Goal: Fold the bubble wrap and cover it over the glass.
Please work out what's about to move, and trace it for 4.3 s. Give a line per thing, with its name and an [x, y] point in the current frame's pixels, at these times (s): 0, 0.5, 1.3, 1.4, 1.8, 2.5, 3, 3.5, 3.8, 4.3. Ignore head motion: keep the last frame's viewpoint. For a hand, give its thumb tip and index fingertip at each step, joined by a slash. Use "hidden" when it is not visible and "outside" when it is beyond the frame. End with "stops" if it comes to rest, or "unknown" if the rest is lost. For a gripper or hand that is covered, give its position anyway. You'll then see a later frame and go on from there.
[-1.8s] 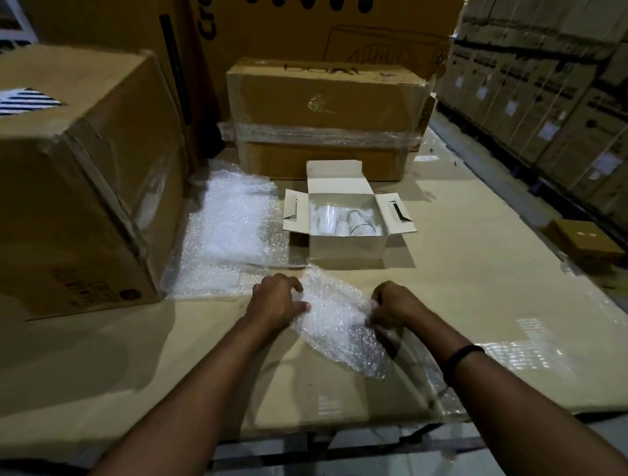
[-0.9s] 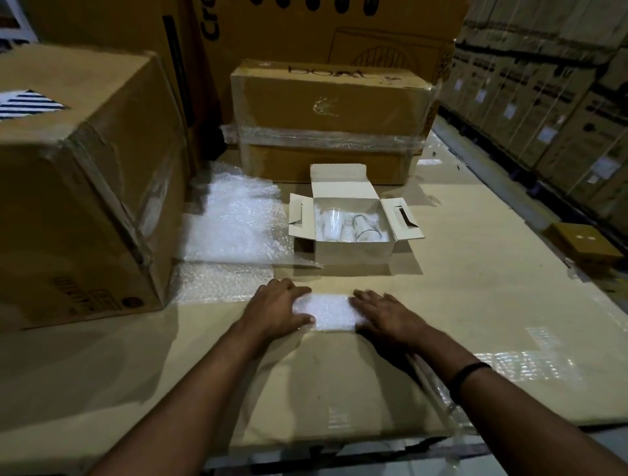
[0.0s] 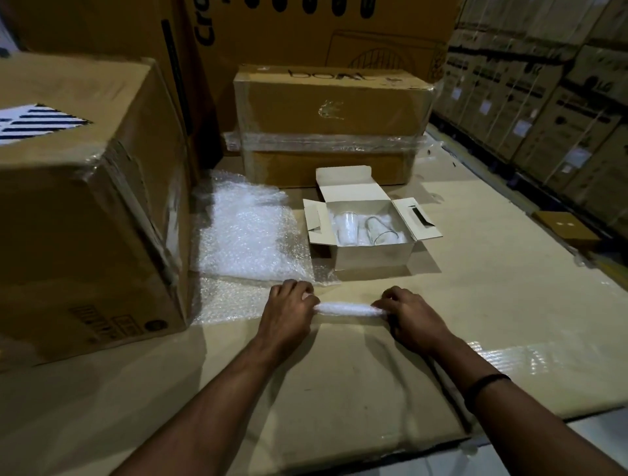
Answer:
bubble wrap sheet: [347, 309] [377, 258] [375, 219] [373, 224] [363, 225] stops
bubble wrap sheet: [250, 243] [250, 243] [250, 243] [250, 243] [250, 243] [250, 243] [248, 246] [250, 263] [255, 263] [257, 267]
left hand: [309, 318]/[314, 308] [329, 267]/[339, 255] [344, 237]/[352, 233] [349, 244]/[356, 243] [379, 238]/[352, 251] [394, 247]/[364, 254] [310, 248]/[318, 238] [269, 294]/[263, 276] [247, 274]/[253, 275] [247, 275]/[256, 249]
right hand: [393, 320]/[376, 307] [419, 261]/[409, 252] [405, 203]/[396, 200] [395, 203]/[386, 200] [372, 208]/[365, 208] [382, 213]/[364, 217] [389, 216]/[369, 206] [306, 296]/[306, 283] [304, 291]/[303, 279] [308, 292]/[314, 285]

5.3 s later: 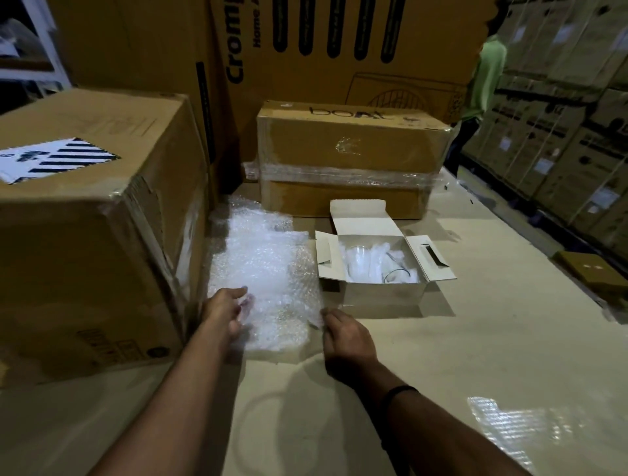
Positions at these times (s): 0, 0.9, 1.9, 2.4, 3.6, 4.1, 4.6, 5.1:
bubble wrap sheet: [267, 292] [343, 359] [388, 373] [407, 387] [418, 376] [395, 374] [372, 339] [371, 361]
left hand: [247, 290]/[248, 295] [261, 325]/[266, 326] [333, 338]/[344, 306] [396, 390]/[383, 342] [375, 354]/[368, 356] [347, 321]/[359, 318] [350, 338]/[320, 304] [325, 351]/[324, 316]
right hand: [328, 334]/[322, 319] [413, 350]/[394, 316] [383, 342]/[380, 330] [386, 323]/[389, 323] [424, 372]/[431, 334] [410, 337]/[424, 286] [406, 336]/[411, 316] [417, 354]/[419, 310]

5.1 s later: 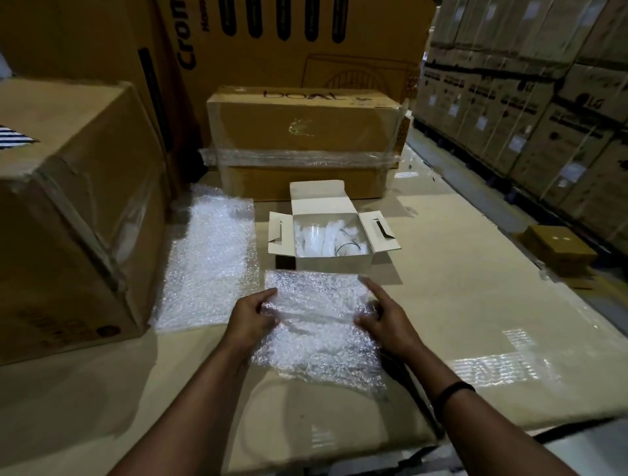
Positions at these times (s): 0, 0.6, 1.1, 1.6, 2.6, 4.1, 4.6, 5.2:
bubble wrap sheet: [319, 329] [314, 331] [303, 315] [309, 318] [311, 320] [357, 238] stops
left hand: [273, 322]/[274, 290] [277, 309]/[277, 301] [271, 293]/[269, 290] [250, 328]/[269, 319] [283, 325]/[288, 312] [390, 256]/[367, 253] [390, 254]/[367, 264] [386, 251]/[360, 264]
right hand: [358, 319]/[359, 278] [349, 321]/[351, 314] [337, 312]/[343, 287] [366, 319]/[346, 312] [343, 332]/[336, 315] [359, 236]/[356, 237] [366, 239]/[366, 239] [361, 237]/[356, 237]

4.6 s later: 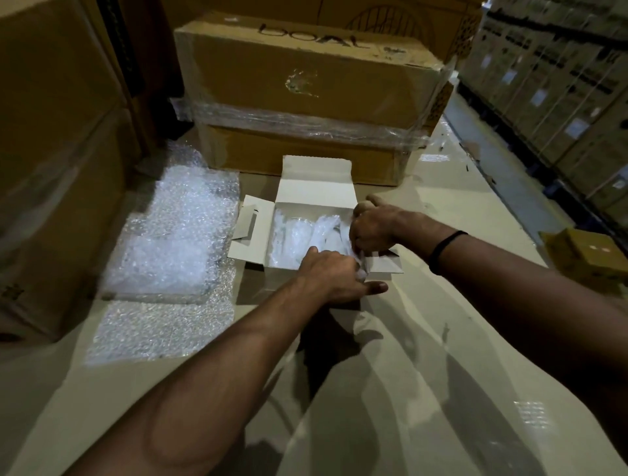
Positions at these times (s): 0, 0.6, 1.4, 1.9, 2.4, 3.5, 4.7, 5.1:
bubble wrap sheet: [172, 250] [172, 250] [172, 250] [172, 250] [171, 239] [172, 272] [222, 322] [246, 350]
stack of bubble wrap sheets: [175, 250] [175, 250] [175, 250] [175, 250] [175, 250] [131, 242] [96, 255] [90, 273]
left hand: [386, 281]/[356, 283] [381, 278]/[347, 283] [376, 281]/[348, 279] [307, 306]/[318, 288] [166, 275]/[171, 246] [154, 313]/[153, 298] [195, 324]/[173, 283] [195, 339]/[225, 316]
right hand: [363, 247]/[363, 245] [355, 245]/[351, 241] [358, 238]/[353, 238] [352, 242]/[345, 238] [223, 297]/[215, 261] [204, 308]/[194, 298] [263, 348]/[264, 339] [259, 343]/[279, 373]

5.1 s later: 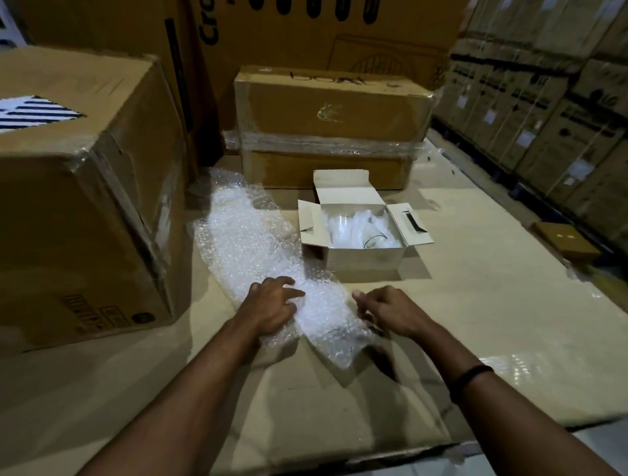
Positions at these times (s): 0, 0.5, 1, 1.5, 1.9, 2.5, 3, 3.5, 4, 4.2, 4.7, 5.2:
bubble wrap sheet: [324, 316] [322, 306] [343, 286] [347, 304] [355, 304] [370, 311] [368, 320] [366, 318] [373, 322] [364, 317] [333, 318] [348, 312]
left hand: [292, 304]/[304, 291] [297, 287]/[296, 270] [318, 296]/[310, 272] [316, 321]/[313, 278] [290, 299]/[301, 287] [299, 301]/[312, 283] [305, 292]/[322, 285] [319, 296]/[318, 305] [333, 316]/[331, 295] [338, 317]/[332, 292] [317, 301]/[316, 288] [301, 284]/[302, 275]
right hand: [350, 294]/[364, 319] [363, 309]/[346, 300] [404, 265]/[394, 265] [415, 342]/[413, 331] [383, 317]/[398, 330] [360, 345]/[345, 324] [357, 327]/[368, 301] [396, 314]/[403, 293] [433, 312]/[442, 318] [427, 287]/[423, 281] [356, 297]/[346, 283] [379, 320]/[389, 309]

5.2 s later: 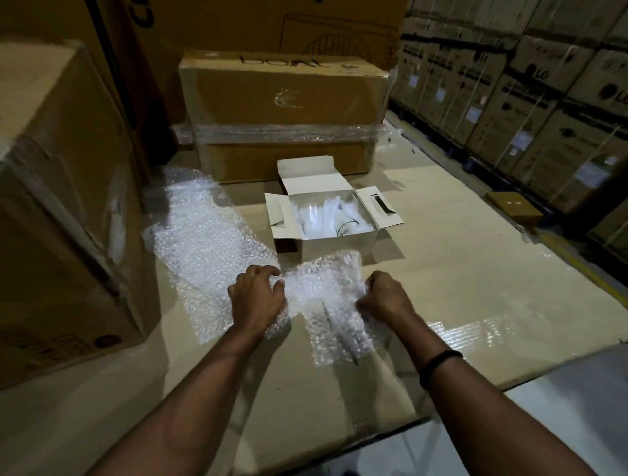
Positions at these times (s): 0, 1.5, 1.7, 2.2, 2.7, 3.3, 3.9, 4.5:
bubble wrap sheet: [329, 302] [338, 282] [331, 272] [313, 256] [302, 206] [306, 218] [306, 224] [307, 226]
left hand: [278, 280]/[278, 270] [314, 289]/[314, 284] [294, 270]/[303, 259] [292, 239]/[293, 228] [278, 186]/[284, 173] [296, 206]/[294, 203] [296, 214]/[293, 209] [305, 225]/[296, 208]
right hand: [360, 306]/[368, 293] [365, 272]/[368, 277] [364, 276]/[363, 267] [336, 286]/[329, 267] [333, 223]/[314, 215] [311, 232]/[302, 237] [318, 236]/[312, 241] [320, 236]/[318, 244]

